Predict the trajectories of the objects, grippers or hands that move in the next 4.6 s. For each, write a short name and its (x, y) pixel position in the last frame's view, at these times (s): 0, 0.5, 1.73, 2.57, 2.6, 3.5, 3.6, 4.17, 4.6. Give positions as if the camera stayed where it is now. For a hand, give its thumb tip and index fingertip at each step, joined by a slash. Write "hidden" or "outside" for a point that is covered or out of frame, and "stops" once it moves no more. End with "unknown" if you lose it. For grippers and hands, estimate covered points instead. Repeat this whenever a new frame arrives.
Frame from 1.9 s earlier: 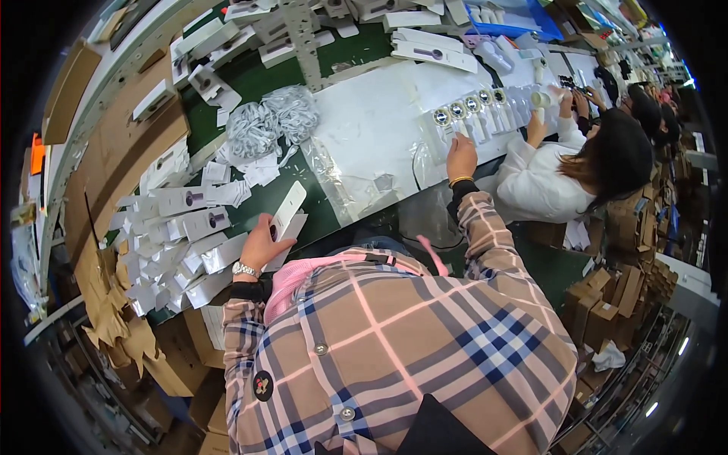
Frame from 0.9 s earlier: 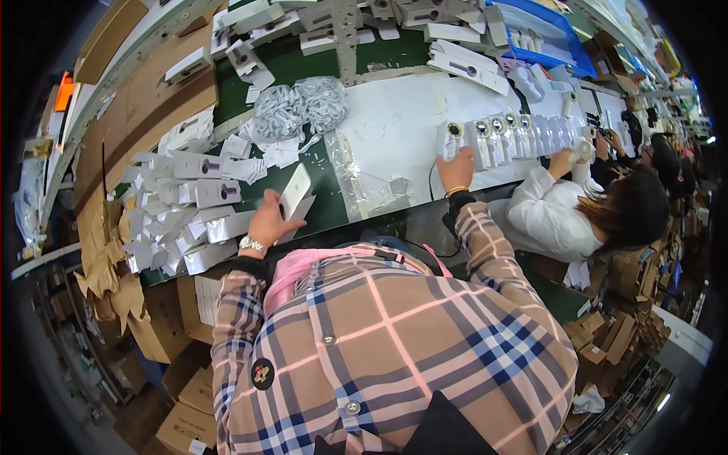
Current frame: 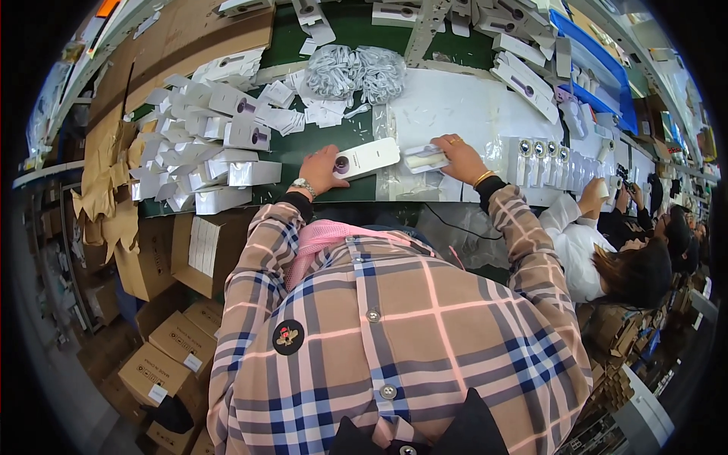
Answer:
white product box: (366, 159) (373, 161) (347, 170) (329, 170) stops
clear tray with handheld device: (425, 158) (405, 157) (378, 157) (366, 156) stops
coiled white cable: hidden hidden (374, 111) (367, 150) (368, 151) (365, 151) (363, 151) hidden hidden
left hand: (344, 183)/(334, 155) (353, 187)/(349, 153) (354, 183)/(364, 149) (352, 178)/(361, 150) (352, 178)/(362, 150) (351, 178)/(355, 157) stops
right hand: (445, 166)/(434, 143) (398, 174)/(392, 142) (380, 119)/(380, 110) (380, 158)/(376, 149) (381, 160)/(377, 150) (382, 153)/(376, 149) (376, 153)/(370, 149) (386, 149)/(380, 144) (380, 149)/(372, 145)

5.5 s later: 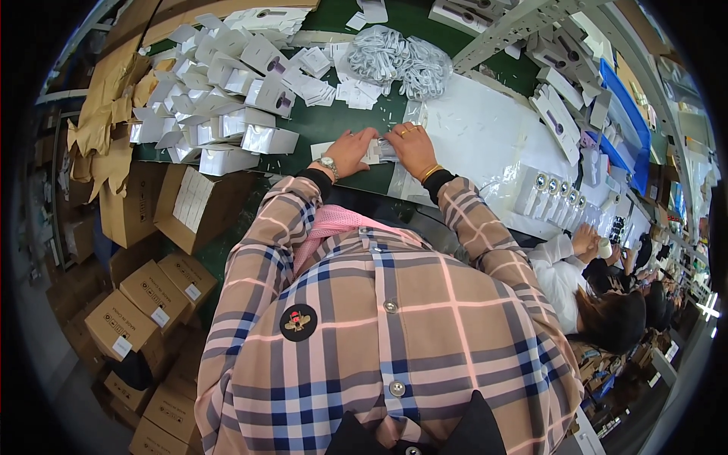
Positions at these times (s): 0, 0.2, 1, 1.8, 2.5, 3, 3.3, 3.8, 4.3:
white product box: (345, 152) (344, 153) (347, 152) (382, 133) (344, 118) (284, 120) stops
white product box: (373, 9) (373, 9) (373, 9) (373, 9) (373, 9) (373, 9) (373, 9) outside outside
left hand: (366, 165)/(374, 139) (367, 167)/(376, 139) (367, 167)/(378, 136) (372, 153)/(372, 120) (332, 138)/(330, 104) (273, 147)/(260, 117) (256, 153)/(248, 121) (248, 156)/(242, 135) (306, 121)/(302, 86)
right hand: (394, 144)/(391, 138) (404, 147)/(399, 141) (399, 154)/(389, 144) (428, 139)/(430, 119) (344, 146)/(349, 104) (310, 128)/(308, 103) (387, 38)/(385, 32) (369, 6)/(369, 2) (386, 20)/(386, 16)

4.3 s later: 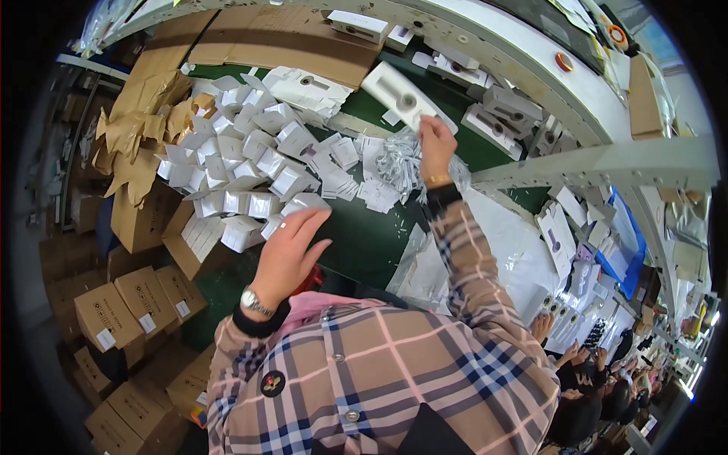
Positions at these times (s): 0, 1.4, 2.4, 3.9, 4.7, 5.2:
white product box: (404, 99) (321, 275) (381, 281) (346, 258) (366, 258) (355, 259)
clear tray with handheld device: (511, 315) (511, 315) (511, 315) (451, 271) stops
small white leaflet: hidden (363, 177) (420, 225) (438, 247) hidden hidden
left hand: (326, 243)/(329, 212) (308, 294)/(302, 267) (352, 283)/(371, 253) (322, 275)/(329, 242) (337, 270)/(349, 237) (327, 271)/(337, 240)
right hand: (421, 124)/(421, 118) (356, 179)/(369, 171) (428, 220)/(421, 225) (434, 243)/(440, 242) (472, 286)/(473, 285) (467, 272)/(468, 272)

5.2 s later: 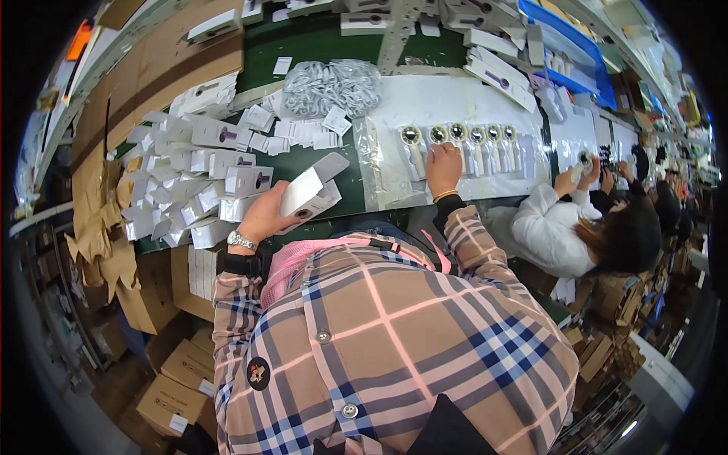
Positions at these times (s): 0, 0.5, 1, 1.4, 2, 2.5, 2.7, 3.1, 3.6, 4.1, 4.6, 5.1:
white product box: (311, 191) (307, 216) (320, 197) (324, 197) (312, 216) (316, 200) (329, 194) (324, 196) (323, 170) (337, 174) (338, 176) (335, 188)
clear tray with handheld device: (414, 151) (414, 151) (414, 151) (414, 151) (414, 151) (414, 151) (414, 151) (414, 151) (414, 148) (383, 161) (377, 159) (361, 165)
small white leaflet: (334, 118) (337, 120) (463, 155) hidden hidden hidden hidden hidden hidden hidden hidden hidden
small white leaflet: hidden hidden (338, 121) (338, 121) (340, 122) (446, 138) (488, 159) (481, 157) hidden hidden hidden hidden
left hand: (297, 219)/(290, 187) (296, 245)/(284, 217) (303, 222)/(299, 190) (306, 221)/(303, 188) (300, 243)/(290, 214) (301, 227)/(294, 197) (309, 218)/(307, 186) (305, 221)/(304, 189) (314, 196)/(301, 174) (318, 199)/(309, 175) (323, 205)/(306, 178) (325, 209)/(317, 177)
right hand: (434, 150)/(435, 150) (340, 128)/(351, 129) (459, 149)/(460, 148) (462, 158)/(463, 156) (343, 126)/(351, 131) (440, 135)/(443, 134) (485, 153)/(486, 151) (476, 153)/(477, 151) (408, 174)/(417, 169) (396, 147)/(381, 137) (397, 169)/(380, 142) (349, 169)/(348, 164)

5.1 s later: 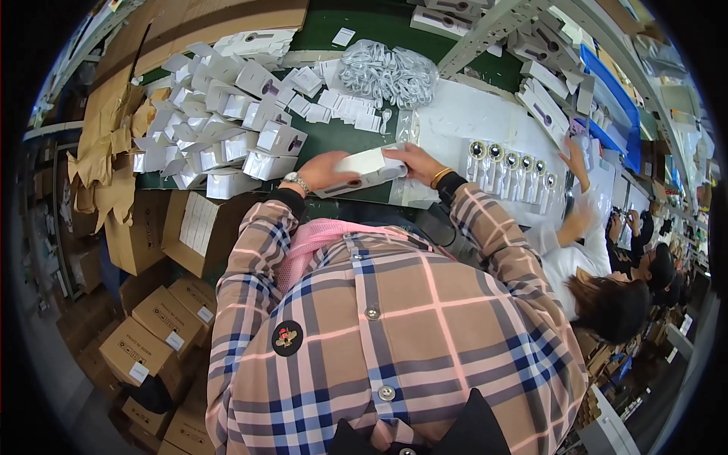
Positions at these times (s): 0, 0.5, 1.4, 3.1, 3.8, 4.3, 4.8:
white product box: (364, 171) (342, 167) (342, 167) (358, 152) (357, 141) (315, 164) (314, 159)
clear tray with handheld device: (397, 156) (376, 153) (387, 161) hidden hidden hidden hidden
coiled white cable: (386, 119) (387, 122) (385, 157) hidden hidden hidden hidden
left hand: (350, 189)/(349, 156) (341, 184)/(344, 149) (355, 180)/(371, 156) (369, 164)/(364, 139) (344, 163)/(335, 129) (263, 191)/(214, 187) (262, 180)/(218, 175)
right hand: (384, 156)/(382, 152) (392, 122)/(387, 113) (404, 164)/(401, 157) (384, 151)/(386, 141) (353, 163)/(352, 127) (309, 184)/(310, 130) (298, 173)/(301, 141)

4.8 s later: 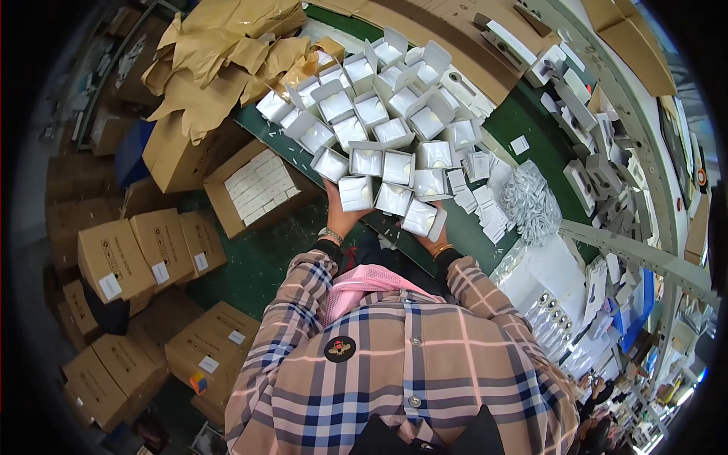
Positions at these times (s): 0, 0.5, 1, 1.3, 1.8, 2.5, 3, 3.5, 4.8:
white product box: (422, 218) (413, 202) (389, 184) stops
white product box: (356, 193) (349, 178) (304, 159) (300, 148) hidden hidden hidden hidden hidden
white product box: (394, 199) (383, 187) (336, 162) (328, 153) hidden hidden hidden hidden hidden
white product box: hidden hidden hidden (582, 183) (582, 183) (599, 192) (561, 178) stops
left hand: (370, 208)/(332, 171) (362, 196)/(341, 162) (330, 185)/(324, 164) (324, 199)/(317, 198) (534, 209)/(537, 194) (579, 188)/(582, 172) (548, 136)/(546, 127) (561, 172)/(543, 174) (564, 157)/(557, 124)
right hand: (405, 224)/(425, 198) (400, 207)/(412, 191) (410, 197)/(414, 179) (504, 240)/(504, 237) (490, 289)/(487, 285) (439, 350)/(437, 349) (432, 350)/(432, 347) (464, 341)/(464, 339) (503, 296)/(500, 292)

